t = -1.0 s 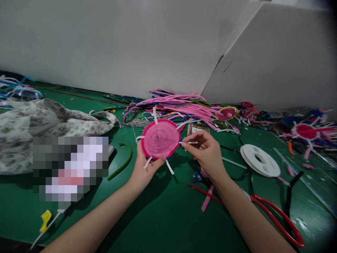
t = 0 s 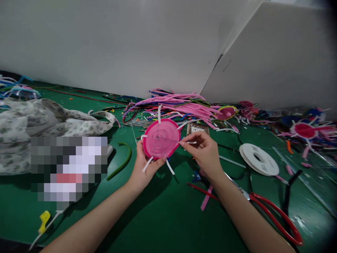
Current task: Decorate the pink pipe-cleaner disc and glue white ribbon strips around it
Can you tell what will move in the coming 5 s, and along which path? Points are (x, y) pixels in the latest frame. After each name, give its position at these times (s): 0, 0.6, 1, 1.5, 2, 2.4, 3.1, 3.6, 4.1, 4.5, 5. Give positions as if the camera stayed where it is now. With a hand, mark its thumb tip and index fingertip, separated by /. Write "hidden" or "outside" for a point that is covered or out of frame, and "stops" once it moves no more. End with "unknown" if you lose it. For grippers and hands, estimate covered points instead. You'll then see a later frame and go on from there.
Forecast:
pink pipe-cleaner disc with white ribbon strips: (161, 139) (158, 138) (161, 136) (165, 144) (165, 145) (169, 146) (167, 145) (168, 146) (172, 151) (173, 159) (173, 153)
left hand: (167, 156)/(151, 139) (165, 155)/(150, 138) (162, 155)/(151, 139) (162, 153)/(154, 139) (155, 147)/(155, 143) (165, 151)/(160, 142) (165, 150)/(160, 145) (171, 156)/(164, 149) (173, 159)/(165, 153) (170, 161)/(167, 149) (161, 153)/(154, 135)
right hand: (181, 142)/(188, 140) (191, 139)/(196, 141) (169, 156)/(170, 155) (167, 160)/(172, 154) (170, 159)/(175, 154) (171, 161)/(171, 153) (177, 157)/(179, 149) (186, 153)/(184, 147) (195, 151)/(190, 152) (187, 158)/(186, 153) (192, 157)/(194, 149)

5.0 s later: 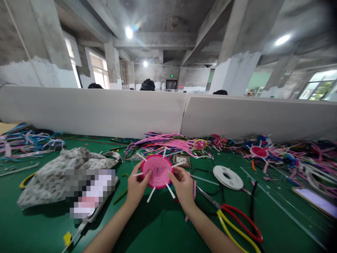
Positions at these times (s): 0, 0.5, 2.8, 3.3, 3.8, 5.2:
pink pipe-cleaner disc with white ribbon strips: (157, 171) (153, 186) (153, 191) (153, 191) (153, 191) (156, 191)
pink hot glue gun: (184, 176) (184, 176) (176, 173) (170, 178) stops
left hand: (150, 172)/(146, 162) (147, 185)/(145, 176) unknown
right hand: (168, 172)/(170, 168) (210, 179)/(210, 180) (180, 181)/(181, 175) (178, 185)/(175, 179) (178, 185)/(173, 181) (181, 185)/(176, 181)

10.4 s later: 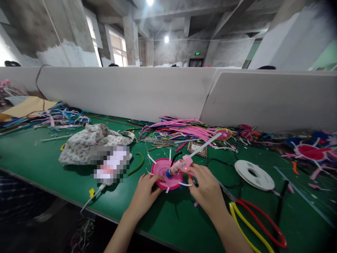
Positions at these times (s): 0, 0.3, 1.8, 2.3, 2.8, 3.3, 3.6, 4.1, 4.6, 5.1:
pink pipe-cleaner disc with white ribbon strips: (167, 174) (167, 174) (168, 176) (168, 184) (169, 182) (168, 182) stops
pink hot glue gun: (182, 164) (183, 164) (203, 150) (200, 150) stops
thin metal stick: hidden hidden hidden hidden (169, 122) (169, 164) (168, 162) (167, 175) (166, 177) (167, 173)
left hand: (162, 187)/(166, 182) (162, 187)/(166, 183) (162, 189)/(166, 183) (159, 198)/(165, 192) (159, 194)/(164, 189) (160, 193)/(164, 189) (160, 193)/(164, 188) (161, 193)/(165, 187) (161, 194)/(166, 186) (162, 191)/(166, 182)
right hand: (192, 176)/(187, 170) (192, 175)/(187, 168) (200, 150)/(206, 150) (154, 148)/(154, 145) (168, 128)/(167, 121) (172, 162)/(172, 160) (178, 157)/(169, 152) (173, 174)/(171, 177) (170, 174)/(169, 178) (166, 180)/(168, 183)

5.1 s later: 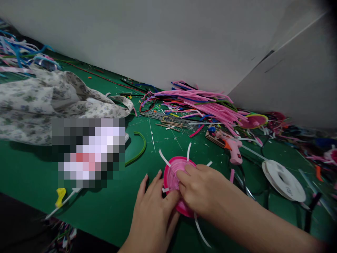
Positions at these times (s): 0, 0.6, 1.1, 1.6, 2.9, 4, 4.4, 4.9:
thin metal stick: (187, 180) (193, 176) (196, 176) (197, 179) (192, 174) (194, 170) (194, 175) (194, 170)
left hand: (176, 204)/(180, 189) (172, 204)/(180, 196) (169, 202)/(177, 196) stops
right hand: (182, 187)/(185, 193) (208, 177)/(200, 177) (191, 178)/(189, 182) (193, 182)/(190, 184) (195, 178)/(191, 180) (187, 177)/(189, 178) (190, 177)/(190, 178) (189, 175)/(190, 177)

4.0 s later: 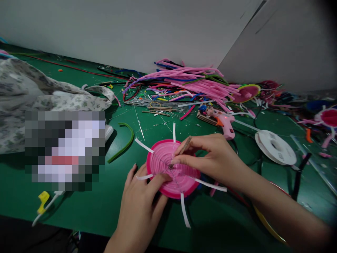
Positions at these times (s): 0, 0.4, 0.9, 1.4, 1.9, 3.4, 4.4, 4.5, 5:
right hand: (174, 159)/(178, 160) (178, 158)/(178, 160) (176, 156)/(179, 158) (181, 155)/(176, 153) (175, 157)/(179, 158) (176, 159)/(180, 159) (178, 159)/(176, 162) (178, 160)/(176, 162) (177, 162)/(176, 163)

